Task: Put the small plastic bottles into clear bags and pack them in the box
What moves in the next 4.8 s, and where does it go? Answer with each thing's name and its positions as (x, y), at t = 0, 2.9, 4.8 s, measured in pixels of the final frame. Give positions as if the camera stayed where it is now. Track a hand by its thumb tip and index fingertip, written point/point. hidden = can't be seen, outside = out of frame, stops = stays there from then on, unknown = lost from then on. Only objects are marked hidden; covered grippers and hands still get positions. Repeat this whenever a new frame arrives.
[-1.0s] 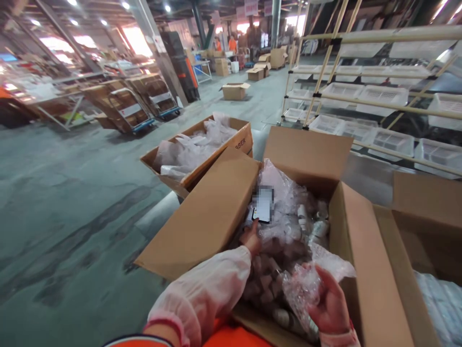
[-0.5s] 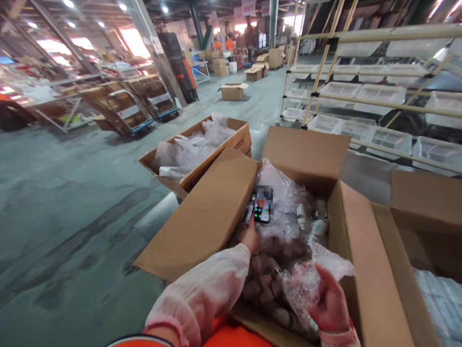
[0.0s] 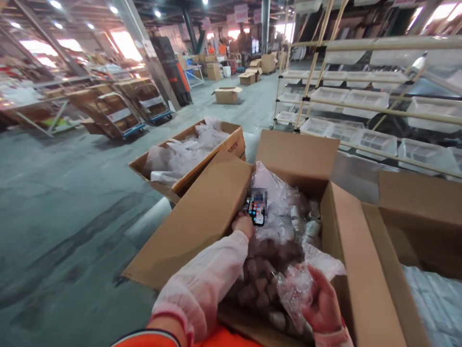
bottle wrapped in clear bubble bag: (305, 282) (444, 292) hidden
left hand: (248, 219)/(249, 212) (275, 232)/(282, 233) (291, 210)/(293, 210)
right hand: (305, 267)/(303, 268) (423, 270)/(432, 266) outside/(455, 289)

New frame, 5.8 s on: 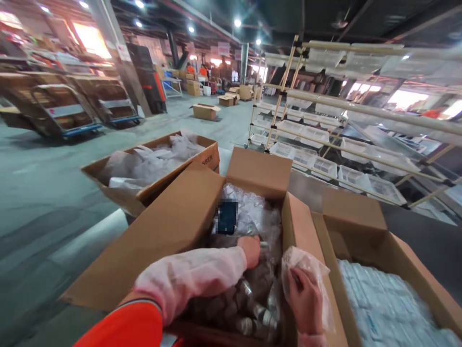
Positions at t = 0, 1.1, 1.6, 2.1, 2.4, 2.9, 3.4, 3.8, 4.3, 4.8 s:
clear bubble bag: (303, 275) (273, 256) (260, 254) (248, 292) (262, 265) (267, 292) (274, 266) (282, 259) (280, 265) (279, 265)
small plastic bottle: (260, 246) (258, 265) (257, 262) (248, 293) (256, 271) (261, 295) (272, 267) (279, 261) (277, 266) (277, 266)
left hand: (259, 255)/(259, 242) (262, 273)/(263, 269) (270, 267)/(265, 266) (234, 312)/(246, 300) (240, 245)/(241, 235) (248, 287)/(252, 280) (225, 236)/(229, 223) (235, 211)/(221, 202) (237, 210)/(231, 204) (239, 210)/(228, 198)
right hand: (289, 271)/(289, 267) (257, 288)/(251, 271) (240, 290)/(232, 277) (248, 303)/(244, 267) (267, 273)/(264, 271) (271, 280)/(268, 273) (272, 277)/(271, 268) (280, 269)/(277, 269) (280, 274)/(274, 269) (279, 275)/(273, 271)

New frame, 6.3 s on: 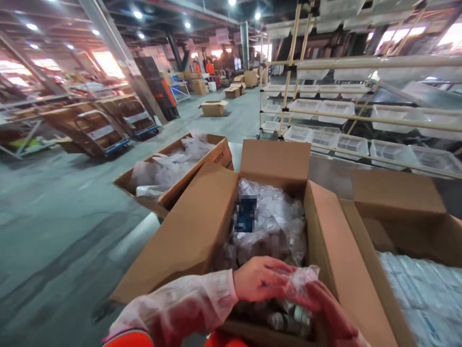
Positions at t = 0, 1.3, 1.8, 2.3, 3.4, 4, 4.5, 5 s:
black smartphone: (245, 214) (245, 214) (248, 213) (248, 216) (277, 237) (261, 257) stops

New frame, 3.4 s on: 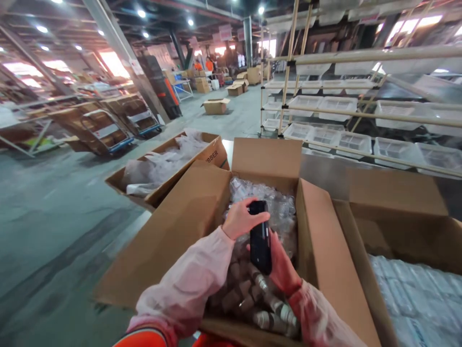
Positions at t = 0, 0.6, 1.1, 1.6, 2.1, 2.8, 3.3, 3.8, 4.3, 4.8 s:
black smartphone: (260, 237) (243, 258) (244, 256) (245, 256) (240, 260) (245, 268) stops
right hand: (273, 232)/(259, 224) (258, 246)/(234, 249) (265, 238)/(231, 252) (267, 239)/(232, 252) (262, 241)/(227, 255) (257, 243)/(232, 255) (257, 245)/(231, 259) (257, 244)/(230, 261) (258, 244)/(230, 261) (256, 244)/(230, 257)

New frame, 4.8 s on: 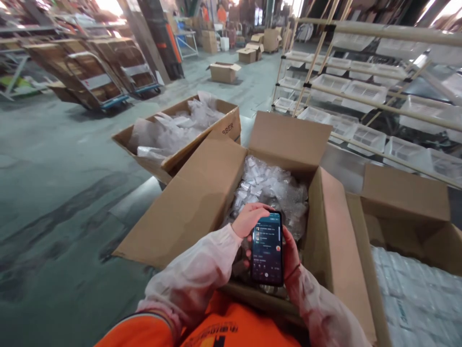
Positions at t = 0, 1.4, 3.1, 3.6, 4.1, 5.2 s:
black smartphone: (267, 248) (266, 247) (266, 246) (279, 237) (297, 230) (298, 230)
left hand: (269, 214)/(276, 212) (265, 204)/(274, 210) (270, 203)/(273, 211) (269, 203)/(264, 196) (286, 258)/(286, 215) (287, 261)/(284, 213)
right hand: (280, 226)/(253, 234) (279, 226)/(253, 234) (279, 224)/(251, 234) (296, 219)/(266, 218) (319, 218)/(287, 210) (318, 218)/(289, 211)

